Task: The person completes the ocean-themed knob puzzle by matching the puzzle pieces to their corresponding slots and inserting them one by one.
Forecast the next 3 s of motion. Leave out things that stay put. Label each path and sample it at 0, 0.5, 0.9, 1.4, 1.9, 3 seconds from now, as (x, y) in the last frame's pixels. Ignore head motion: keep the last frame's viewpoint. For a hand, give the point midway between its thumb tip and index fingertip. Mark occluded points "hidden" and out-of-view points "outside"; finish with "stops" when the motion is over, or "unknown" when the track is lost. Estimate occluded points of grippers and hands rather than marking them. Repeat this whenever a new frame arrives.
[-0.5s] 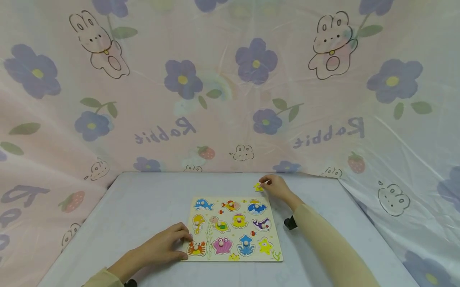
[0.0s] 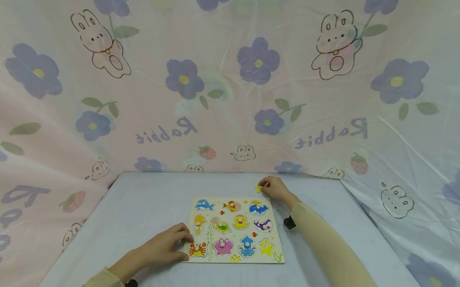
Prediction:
yellow starfish puzzle piece: (259, 189) (260, 189) (260, 190) (266, 204) (273, 228) (267, 249)
right hand: (262, 188) (262, 188) (263, 189) (267, 204) (273, 228) (269, 251)

